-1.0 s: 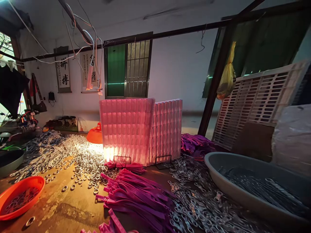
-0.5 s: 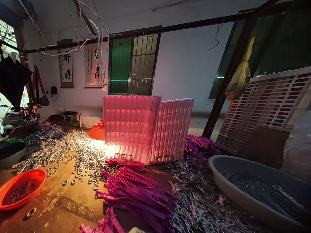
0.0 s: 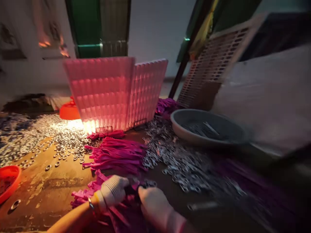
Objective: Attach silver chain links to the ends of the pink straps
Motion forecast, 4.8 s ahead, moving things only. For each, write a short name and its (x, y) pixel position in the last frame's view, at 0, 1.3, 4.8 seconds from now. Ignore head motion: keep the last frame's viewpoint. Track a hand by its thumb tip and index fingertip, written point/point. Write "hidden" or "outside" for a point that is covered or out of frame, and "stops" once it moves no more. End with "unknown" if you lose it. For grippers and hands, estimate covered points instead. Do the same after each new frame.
pink strap: (131, 190) (124, 187) (114, 222)
silver chain link: (147, 184) (145, 223) hidden
left hand: (132, 193)/(130, 195) (126, 179)/(123, 168) (107, 206)/(110, 217)
right hand: (140, 198)/(141, 196) (138, 191)/(128, 181) outside/(126, 224)

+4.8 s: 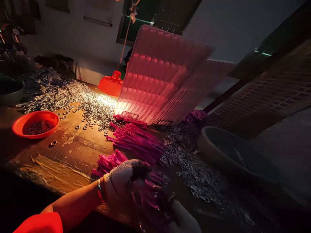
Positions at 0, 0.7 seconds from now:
pink strap: (148, 184) (146, 199)
left hand: (151, 171)/(150, 180) (149, 202)/(143, 206)
right hand: (162, 209)/(153, 190) (159, 218)/(154, 216)

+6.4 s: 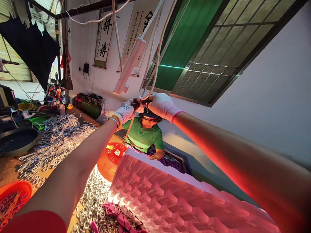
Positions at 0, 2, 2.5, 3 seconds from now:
right hand: (147, 103)/(146, 103) (153, 107)/(153, 110) unknown

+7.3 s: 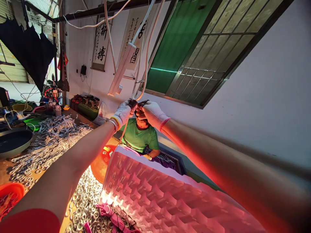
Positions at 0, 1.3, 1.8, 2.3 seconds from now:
red hanging lamp with cord: (102, 163) (104, 166) (105, 171) hidden
right hand: (135, 102)/(134, 106) (141, 107)/(143, 108) (142, 107)/(144, 107) (141, 107)/(141, 105)

